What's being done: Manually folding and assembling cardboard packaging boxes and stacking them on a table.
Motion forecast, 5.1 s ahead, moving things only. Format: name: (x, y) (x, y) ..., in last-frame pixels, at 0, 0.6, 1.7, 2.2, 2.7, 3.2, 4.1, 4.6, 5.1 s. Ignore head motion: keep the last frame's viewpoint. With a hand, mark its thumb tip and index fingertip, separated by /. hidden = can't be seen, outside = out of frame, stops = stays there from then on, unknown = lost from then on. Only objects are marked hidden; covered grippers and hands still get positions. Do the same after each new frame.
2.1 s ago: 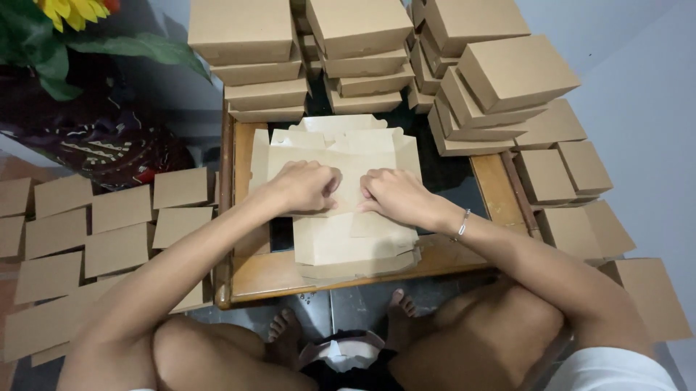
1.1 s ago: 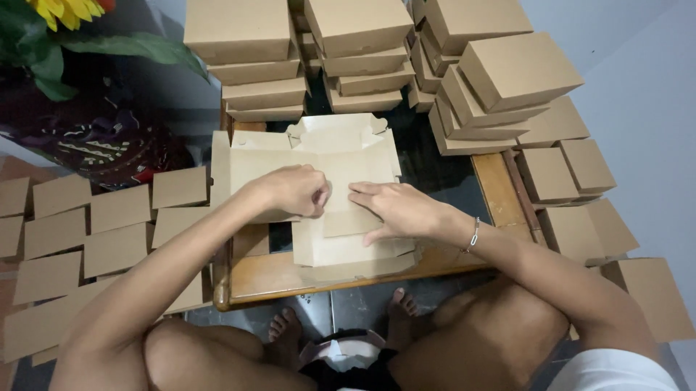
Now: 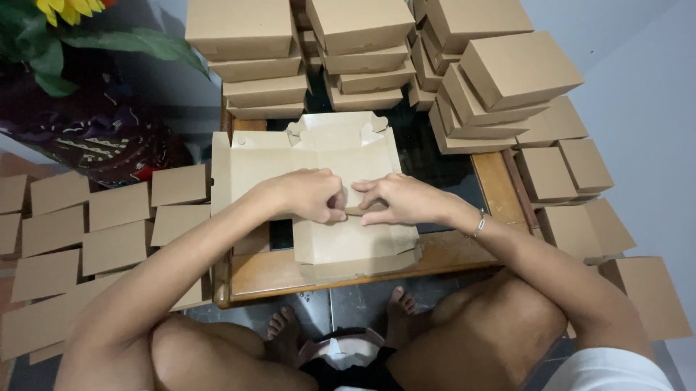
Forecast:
flat cardboard box blank: (302, 177) (302, 176) (302, 177) (301, 178) (302, 179) (299, 179) (299, 180) (300, 181) (286, 182)
left hand: (342, 219)/(334, 216) (331, 199)/(326, 207) (330, 198)/(316, 186) (328, 197)/(312, 185) (337, 193)/(314, 182) (334, 209)/(308, 185) (363, 212)/(345, 182) (367, 198)/(348, 185) (334, 194)/(326, 188)
right hand: (365, 223)/(364, 212) (358, 197)/(372, 203) (361, 210)/(362, 170) (344, 208)/(340, 163) (326, 210)/(325, 156) (359, 204)/(364, 142) (376, 192)/(377, 179) (385, 178)/(384, 187) (362, 226)/(358, 198)

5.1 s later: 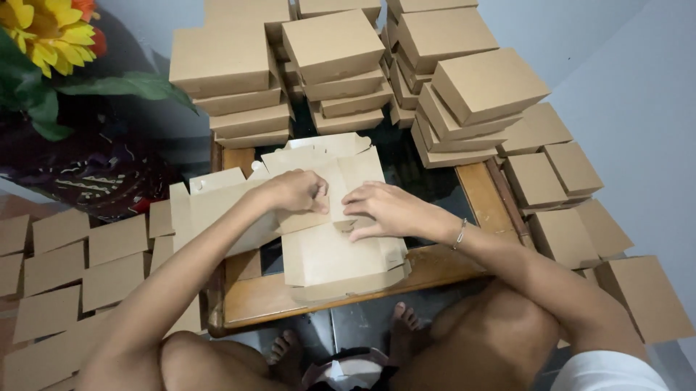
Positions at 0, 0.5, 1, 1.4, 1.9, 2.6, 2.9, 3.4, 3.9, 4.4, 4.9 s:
left hand: (325, 212)/(317, 207) (332, 219)/(319, 216) (335, 218)/(324, 218) (333, 218)/(324, 218) (335, 218)/(326, 219) (334, 205)/(326, 217) stops
right hand: (351, 242)/(346, 215) (346, 217)/(350, 218) (346, 213)/(350, 215) (354, 219)/(363, 213) (355, 221)/(363, 214) (355, 220)/(361, 214) (353, 221)/(359, 214) (350, 220)/(356, 216) (340, 222)/(348, 215) (344, 223)/(357, 214) (358, 221)/(370, 208)

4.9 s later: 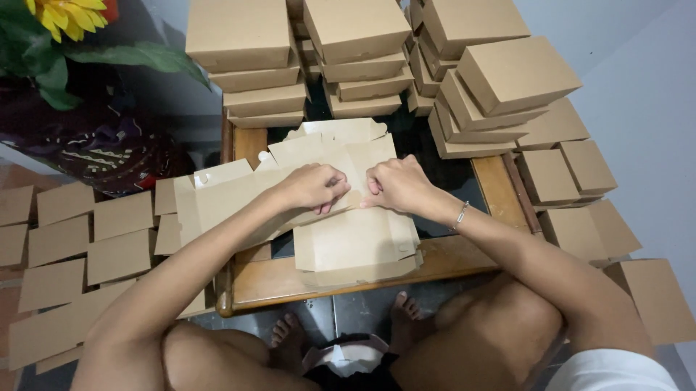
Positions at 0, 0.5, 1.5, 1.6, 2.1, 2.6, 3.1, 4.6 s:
flat cardboard box blank: (282, 192) (283, 194) (280, 232) (279, 237) (326, 141) (332, 125) (384, 204) (395, 207)
left hand: (343, 190)/(334, 203) (323, 168)/(322, 157) (307, 166)/(310, 169) (309, 164)/(311, 168) (225, 75)/(236, 76) (236, 133)/(234, 128) (301, 196)/(296, 176) (314, 233)/(313, 235)
right hand: (367, 210)/(381, 197) (375, 208)/(388, 199) (375, 205)/(385, 196) (376, 205)/(386, 197) (409, 204)/(391, 181) (413, 153)/(413, 130) (452, 144)/(461, 100) (334, 239)/(333, 220)

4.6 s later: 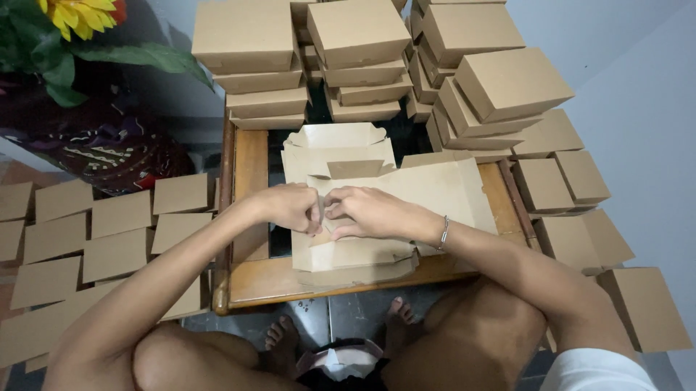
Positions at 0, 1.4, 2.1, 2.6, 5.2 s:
left hand: (312, 233)/(311, 236) (289, 222)/(297, 214) (292, 226)/(300, 219) (290, 224)/(297, 220) unknown
right hand: (332, 239)/(332, 220) (315, 245)/(327, 214) (321, 246)/(332, 218) (321, 245)/(332, 217) (326, 237)/(334, 209)

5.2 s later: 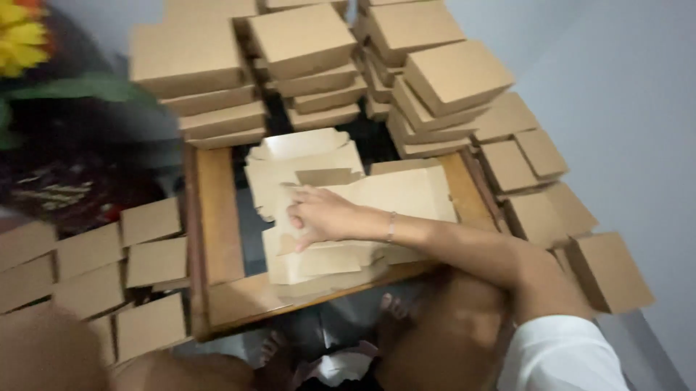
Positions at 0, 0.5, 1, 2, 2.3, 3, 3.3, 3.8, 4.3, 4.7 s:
flat cardboard box blank: (364, 212) (358, 214) (354, 206) (356, 214) (354, 214) (339, 202) stops
right hand: (299, 254)/(304, 224) (292, 257)/(299, 228) (298, 248)/(297, 219) (331, 282)/(295, 223) (332, 285)/(295, 223) (327, 264)/(321, 238) (319, 246)/(326, 241) (319, 227)/(334, 219) (324, 235)/(323, 206) (303, 239)/(303, 213)

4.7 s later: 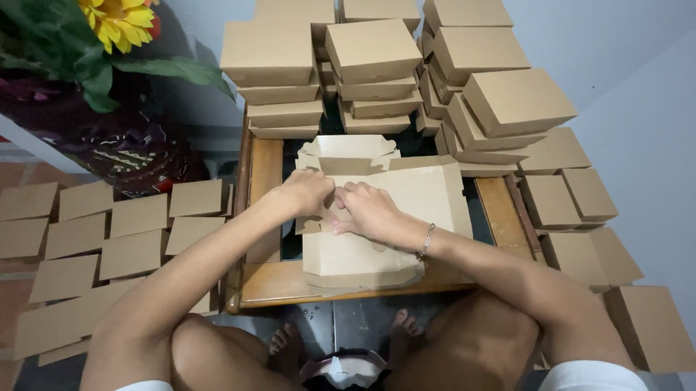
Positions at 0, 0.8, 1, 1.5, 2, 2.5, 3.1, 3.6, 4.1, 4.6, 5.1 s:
flat cardboard box blank: (378, 199) (379, 205) (377, 202) (377, 202) (381, 202) (378, 198) (345, 185) (345, 182) (343, 182) (343, 186) (342, 188)
left hand: (330, 220)/(322, 207) (328, 221)/(319, 209) (327, 221)/(316, 208) (326, 221)/(315, 208) (331, 224)/(321, 210) (342, 215)/(332, 213) (342, 199)/(329, 206) (346, 194)/(335, 210) (335, 207)/(330, 206) (337, 213)/(329, 209) (335, 207)/(332, 209)
right hand: (339, 231)/(343, 207) (315, 365)/(304, 345) (325, 355)/(315, 338) (332, 314)/(327, 304) (329, 322)/(326, 313) (359, 211)/(363, 207) (349, 243)/(351, 206) (355, 206)/(359, 198) (361, 215)/(363, 196) (353, 222)/(360, 201) (336, 219)/(347, 206)

